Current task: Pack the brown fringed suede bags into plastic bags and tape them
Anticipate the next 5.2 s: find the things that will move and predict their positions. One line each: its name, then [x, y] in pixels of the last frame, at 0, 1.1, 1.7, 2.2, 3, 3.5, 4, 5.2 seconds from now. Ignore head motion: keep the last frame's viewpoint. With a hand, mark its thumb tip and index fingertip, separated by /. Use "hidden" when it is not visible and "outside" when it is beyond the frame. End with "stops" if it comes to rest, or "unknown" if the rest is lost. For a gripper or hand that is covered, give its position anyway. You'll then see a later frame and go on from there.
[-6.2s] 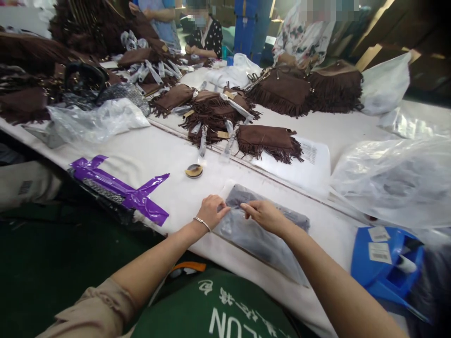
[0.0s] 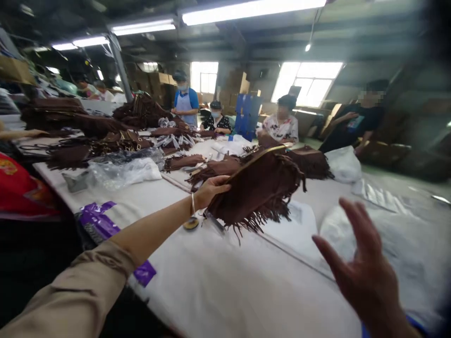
brown fringed suede bag: [257, 188] [290, 247] [275, 313] [274, 315] [276, 321] [273, 328] [278, 324] [275, 322]
left hand: [231, 189]/[236, 181] [228, 223]/[244, 219] [223, 332]/[237, 328] [197, 314]/[205, 315] [178, 287]/[182, 277] outside [207, 286]/[207, 293] [228, 295]/[235, 290]
right hand: [313, 239]/[340, 210] [345, 299]/[328, 278] outside [230, 324]/[225, 302] [220, 329]/[216, 296] outside/[200, 313] outside/[218, 305] outside/[230, 331]

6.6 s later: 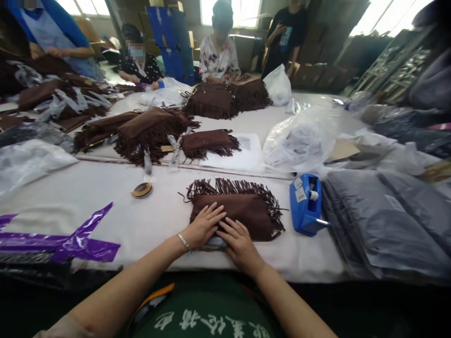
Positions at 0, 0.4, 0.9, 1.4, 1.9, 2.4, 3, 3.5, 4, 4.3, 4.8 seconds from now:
brown fringed suede bag: [233, 214] [233, 215] [234, 212] [234, 222] [226, 222] [232, 229] [232, 220] [231, 221] [233, 225] stops
left hand: [217, 227]/[228, 214] [232, 242]/[245, 215] [237, 236]/[249, 225] [229, 246]/[245, 235] [235, 253]/[246, 239] [171, 201]/[177, 209] [211, 173]/[217, 185] [203, 241]/[218, 220] [200, 189]/[205, 188] [195, 191]/[201, 192] [204, 217]/[211, 211]
right hand: [228, 247]/[218, 234] [264, 199]/[265, 189] [304, 227]/[291, 220] [305, 220]/[275, 208] [236, 220]/[238, 205] [282, 215]/[272, 216] [245, 183]/[236, 189] [237, 254]/[225, 237] [233, 181]/[231, 195] [219, 177]/[210, 187] [228, 246]/[216, 237]

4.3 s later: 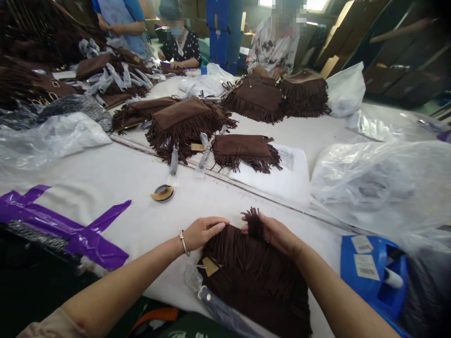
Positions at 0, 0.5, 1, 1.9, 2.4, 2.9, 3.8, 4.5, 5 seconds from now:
brown fringed suede bag: [255, 280] [264, 301] [250, 296] [264, 297] stops
translucent plastic bag: hidden hidden hidden [288, 178] [284, 174] [292, 173] [325, 225] [302, 215] [276, 225]
left hand: [224, 226]/[231, 225] [233, 275]/[242, 266] [164, 208]/[165, 198] [256, 191]/[254, 192] [255, 176]/[253, 178] [269, 181]/[266, 183] [300, 220]/[298, 224] [244, 206]/[248, 202] [233, 215]/[231, 220]
right hand: [260, 214]/[244, 220] outside/[250, 331] [283, 288]/[284, 261] unknown

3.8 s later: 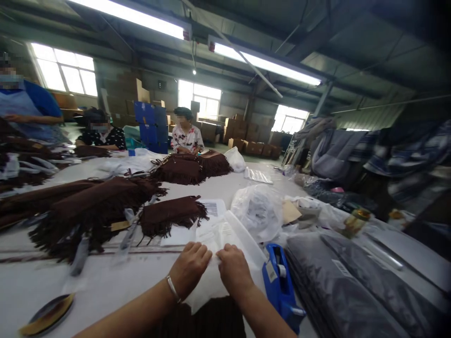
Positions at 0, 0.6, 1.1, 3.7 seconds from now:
brown fringed suede bag: [215, 321] [215, 321] [215, 321] [169, 308]
translucent plastic bag: [222, 253] [219, 255] [205, 276] [207, 276]
left hand: [207, 258]/[208, 262] [172, 270]/[178, 265] [161, 287]/[160, 296] [114, 255]/[127, 258]
right hand: [223, 263]/[214, 257] [255, 285]/[258, 267] [244, 311]/[235, 312] unknown

